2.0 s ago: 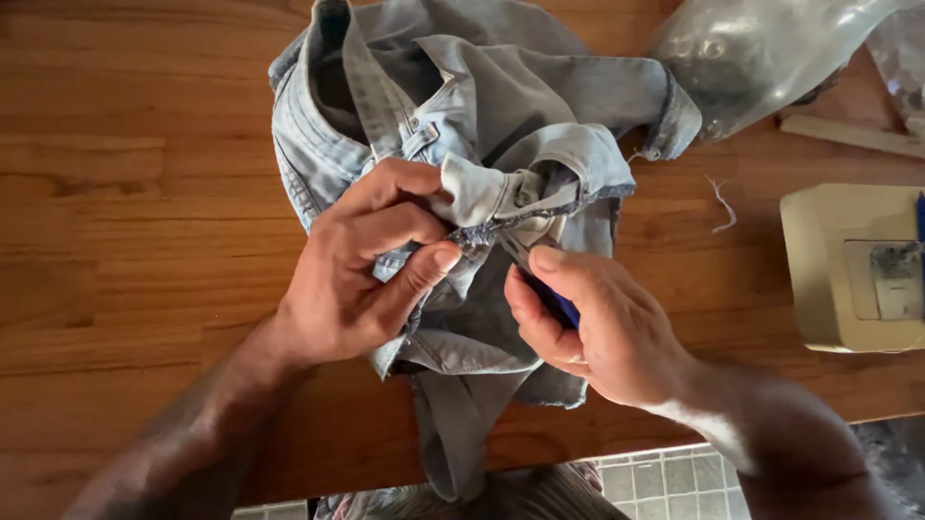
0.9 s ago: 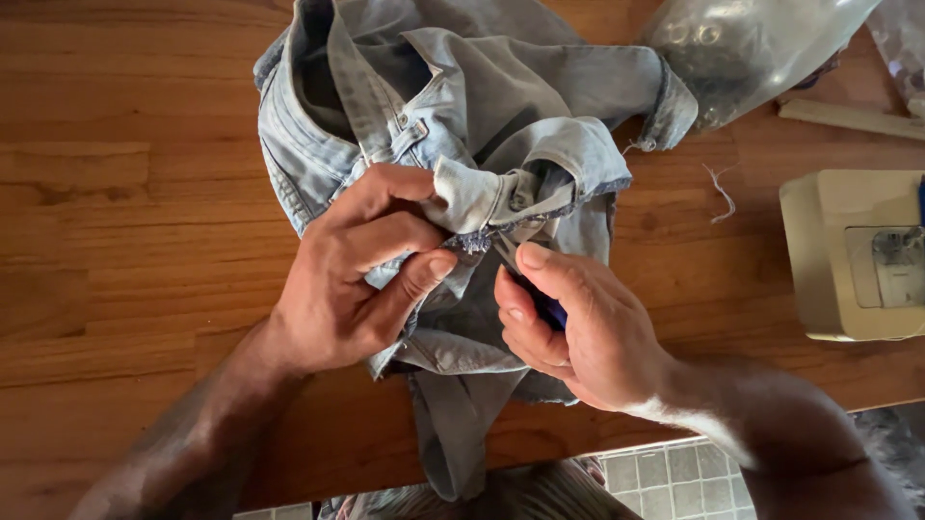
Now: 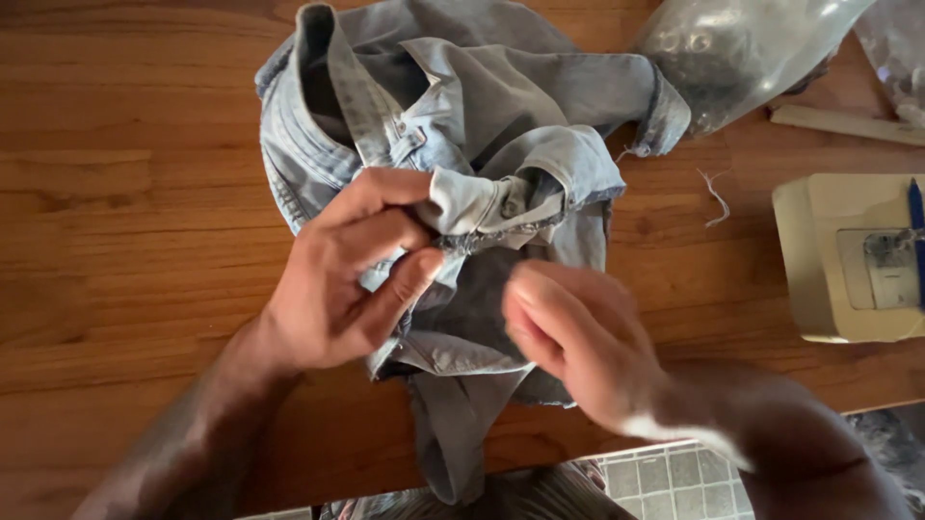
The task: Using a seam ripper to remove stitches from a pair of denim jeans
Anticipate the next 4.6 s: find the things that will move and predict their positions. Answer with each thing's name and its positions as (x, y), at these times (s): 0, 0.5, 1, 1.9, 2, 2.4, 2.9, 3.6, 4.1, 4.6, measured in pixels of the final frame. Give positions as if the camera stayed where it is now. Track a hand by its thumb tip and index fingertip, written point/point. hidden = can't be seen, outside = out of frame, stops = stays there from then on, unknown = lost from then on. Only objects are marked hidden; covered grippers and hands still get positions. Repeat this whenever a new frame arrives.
blue-handled thread snips: (562, 261) (592, 218) (616, 210) (534, 292) (536, 292) (540, 300) (497, 256) (589, 190) (586, 182) (544, 241)
left hand: (438, 251)/(427, 266) (424, 258)/(405, 290) (424, 254)/(408, 279) (439, 259)/(422, 279) (439, 259)/(422, 279) (448, 269)/(433, 290) (446, 270)/(425, 288) (402, 210)/(395, 246) (439, 250)/(439, 199) (366, 206)/(405, 246)
right hand: (526, 285)/(545, 357) (527, 212)/(547, 212) (577, 205)/(564, 188) (522, 250)/(526, 320) (522, 253)/(529, 322) (523, 257)/(521, 320) (511, 265)/(536, 328) (533, 190)/(557, 201) (526, 185)/(549, 182) (491, 239)/(539, 246)

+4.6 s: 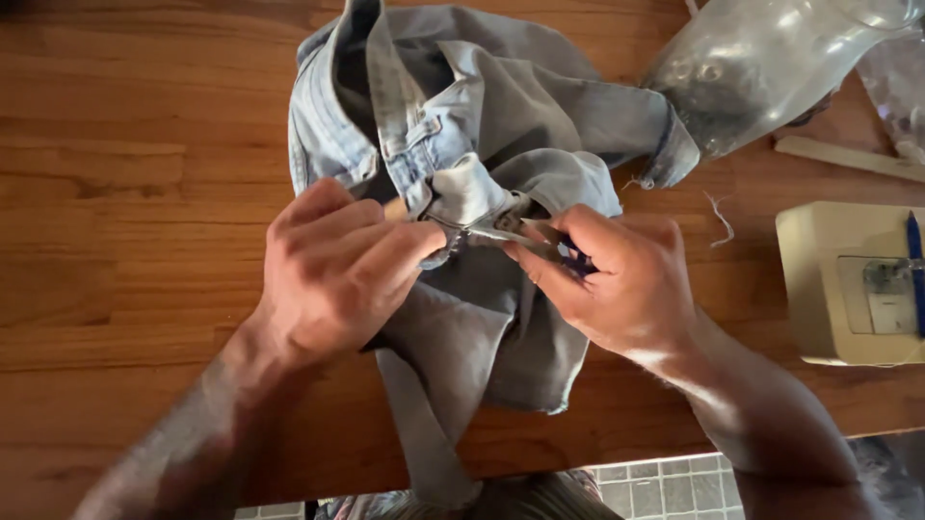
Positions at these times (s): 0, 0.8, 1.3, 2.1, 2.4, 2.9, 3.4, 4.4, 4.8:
light blue denim jeans: (470, 195) (475, 217) (486, 230) (507, 247) (500, 249) (513, 276) (505, 264) (497, 241) (497, 227)
blue-handled thread snips: (559, 250) (576, 251) (596, 279) (611, 287) (610, 292) (671, 247) (658, 220) (615, 316) (603, 321)
left hand: (394, 206)/(428, 247) (464, 274)/(462, 166) (505, 270)/(409, 264) (498, 341)/(547, 248) (501, 294)/(545, 252) (513, 280)/(523, 255) (485, 216)/(503, 228) (506, 294)/(480, 227) (502, 353)/(558, 292)
right hand: (508, 245)/(554, 255) (520, 255)/(567, 266) (557, 254)/(588, 265) (570, 266)/(618, 276) (578, 273)/(613, 270) (625, 236)/(674, 283) (604, 218)/(631, 249) (569, 300)/(605, 285) (576, 318)/(597, 295)

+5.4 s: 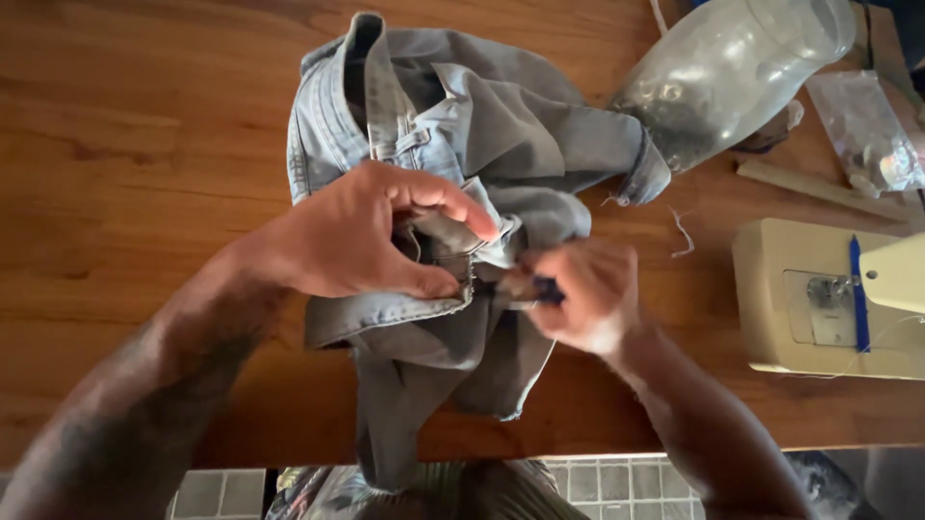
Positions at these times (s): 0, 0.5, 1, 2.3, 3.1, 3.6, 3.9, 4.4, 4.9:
light blue denim jeans: (455, 224) (437, 217) (435, 225) (425, 219) (414, 227) (413, 228) stops
blue-handled thread snips: (535, 289) (521, 280) (495, 275) (480, 272) (482, 285) (481, 282) (477, 282) (473, 289) (471, 290)
left hand: (452, 291)/(487, 230) (450, 271)/(477, 208) (458, 296)/(484, 230) (445, 294)/(477, 231) (434, 297)/(472, 232) (432, 300)/(471, 234) (436, 300)/(470, 231) (434, 303)/(471, 240) (430, 301)/(469, 239)
right hand: (516, 274)/(535, 275) (535, 298)/(512, 325) (510, 272)/(519, 327) (487, 260)/(509, 308) (491, 285)/(519, 328) (492, 285)/(509, 336) (488, 282)/(503, 336) (481, 294)/(512, 336) (482, 290)/(506, 338)

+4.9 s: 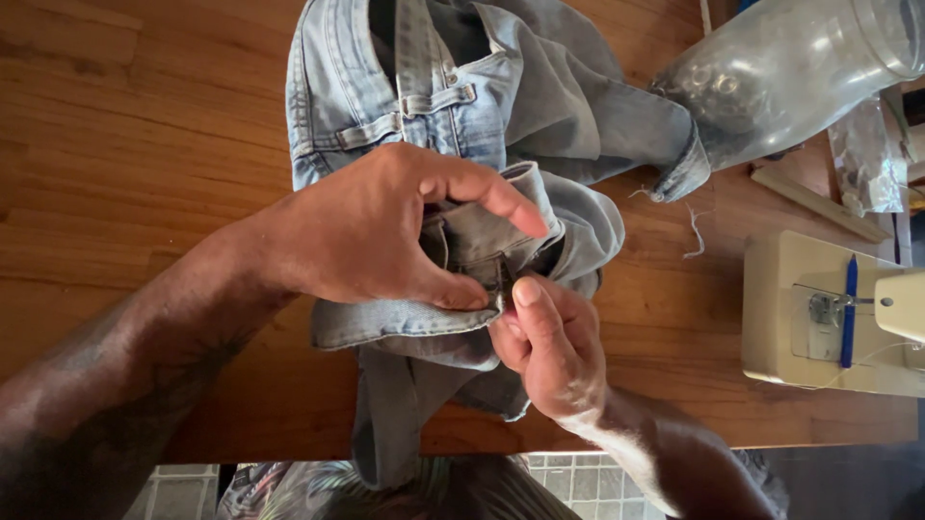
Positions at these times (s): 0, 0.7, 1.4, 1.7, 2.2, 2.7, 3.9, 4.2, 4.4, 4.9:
blue-handled thread snips: (507, 283) (518, 298) (505, 287) (507, 284) (512, 294) (510, 284) (537, 296) (536, 290) (532, 284) (517, 270)
left hand: (480, 300)/(538, 233) (481, 302)/(538, 233) (481, 305)/(541, 230) (482, 307)/(542, 228) (490, 305)/(547, 221) (487, 305)/(547, 216) (488, 297)/(553, 215) (499, 299)/(557, 221) (499, 296)/(557, 220) (490, 302)/(550, 223)
right hand: (524, 287)/(539, 340) (523, 303)/(542, 290) (519, 286)/(539, 340) (512, 294)/(540, 341) (510, 307)/(526, 293) (520, 289)/(526, 341) (549, 290)/(542, 339) (549, 286)/(546, 340) (544, 281)/(541, 335) (528, 282)/(546, 346)

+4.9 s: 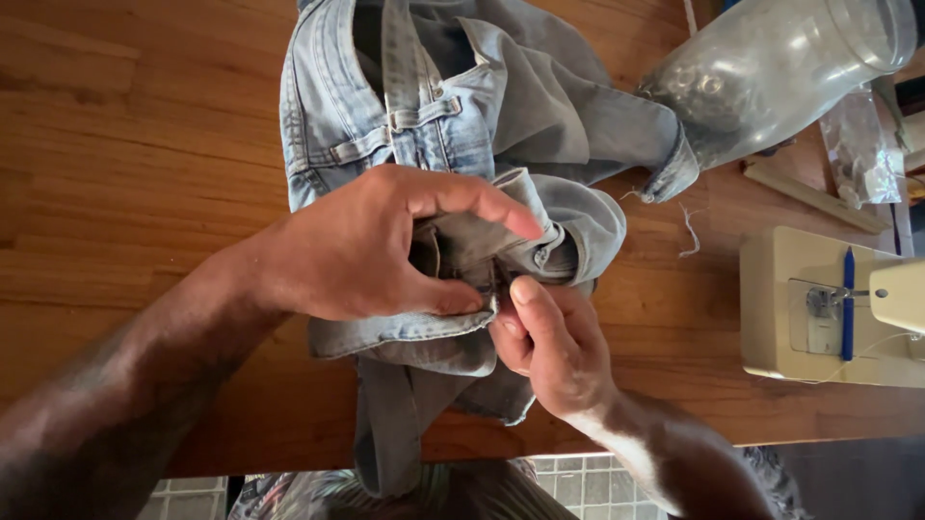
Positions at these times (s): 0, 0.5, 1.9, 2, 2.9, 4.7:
light blue denim jeans: (462, 225) (460, 230) (550, 258) (545, 271) (412, 331) (378, 206)
blue-handled thread snips: (506, 277) (500, 284) (725, 297) (726, 289) (391, 178) (816, 264)
left hand: (477, 310)/(531, 231) (470, 312)/(529, 241) (538, 206)/(539, 232) (540, 244)/(536, 257) (91, 366)/(80, 380) outside
right hand: (516, 288)/(538, 351) (514, 295)/(533, 360) (635, 308)/(691, 320) (624, 292)/(689, 312) (357, 291)/(360, 216) (652, 250)/(756, 277)

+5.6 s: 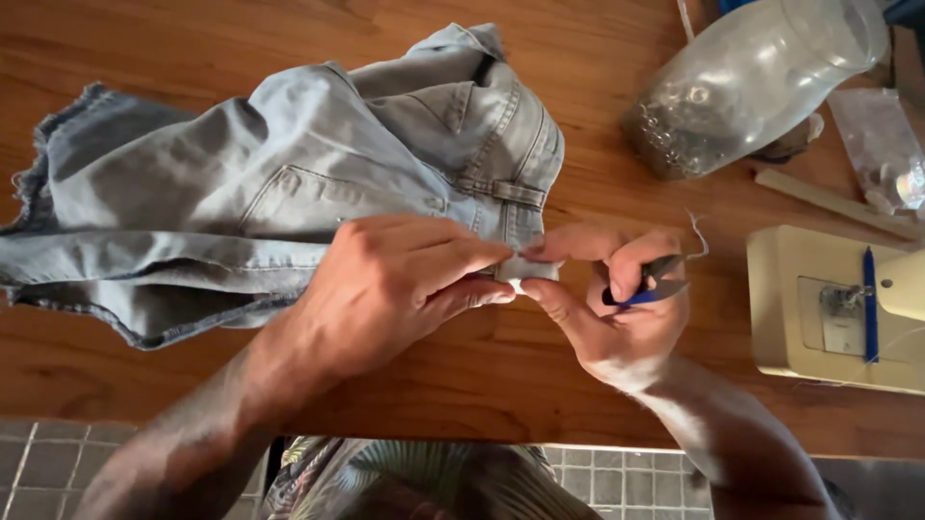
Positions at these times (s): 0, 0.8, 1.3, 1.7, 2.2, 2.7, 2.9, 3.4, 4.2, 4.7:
light blue denim jeans: (289, 188) (293, 190) (309, 180) (307, 174) (286, 177) (301, 166) (312, 161) (340, 167) (328, 167) (322, 170)
blue-handled thread snips: (643, 286) (624, 239) (640, 260) (624, 259) (557, 270) (541, 297) (528, 300) (505, 306) (495, 314) (542, 301)
left hand: (511, 295)/(506, 257) (468, 248)/(460, 255) (519, 279)/(518, 242) (507, 276)/(509, 249) (488, 281)/(493, 262) (470, 290)/(477, 277) (470, 292)/(480, 275) (473, 305)/(482, 283) (473, 310)/(484, 283) (448, 301)/(466, 268)
right hand: (534, 290)/(621, 281) (527, 260)/(602, 251) (534, 266)/(614, 269) (528, 265)/(594, 270) (574, 271)/(547, 315) (548, 290)/(563, 358) (541, 294)/(561, 360) (519, 297)/(541, 369) (509, 310)/(546, 369) (491, 320)/(514, 333)

